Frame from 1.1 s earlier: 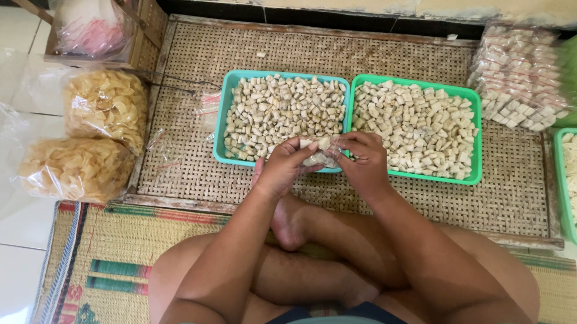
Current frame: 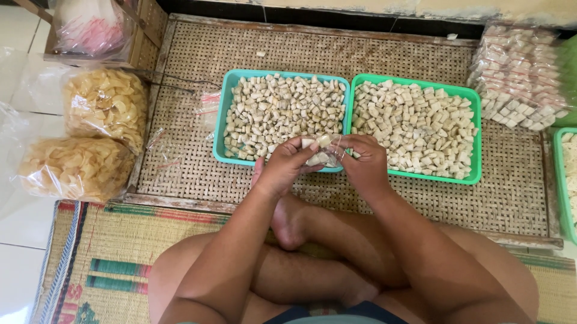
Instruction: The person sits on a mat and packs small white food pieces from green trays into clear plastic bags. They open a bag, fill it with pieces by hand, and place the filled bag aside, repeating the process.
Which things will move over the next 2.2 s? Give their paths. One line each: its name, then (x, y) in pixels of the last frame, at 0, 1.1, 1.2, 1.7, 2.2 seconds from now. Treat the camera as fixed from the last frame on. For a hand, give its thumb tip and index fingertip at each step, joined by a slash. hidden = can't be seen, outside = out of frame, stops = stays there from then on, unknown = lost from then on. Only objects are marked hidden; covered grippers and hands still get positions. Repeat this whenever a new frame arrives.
left hand: (318, 143)/(319, 142) (319, 144)/(321, 142) (320, 144)/(322, 142) (327, 155)/(325, 146) (325, 155)/(323, 145)

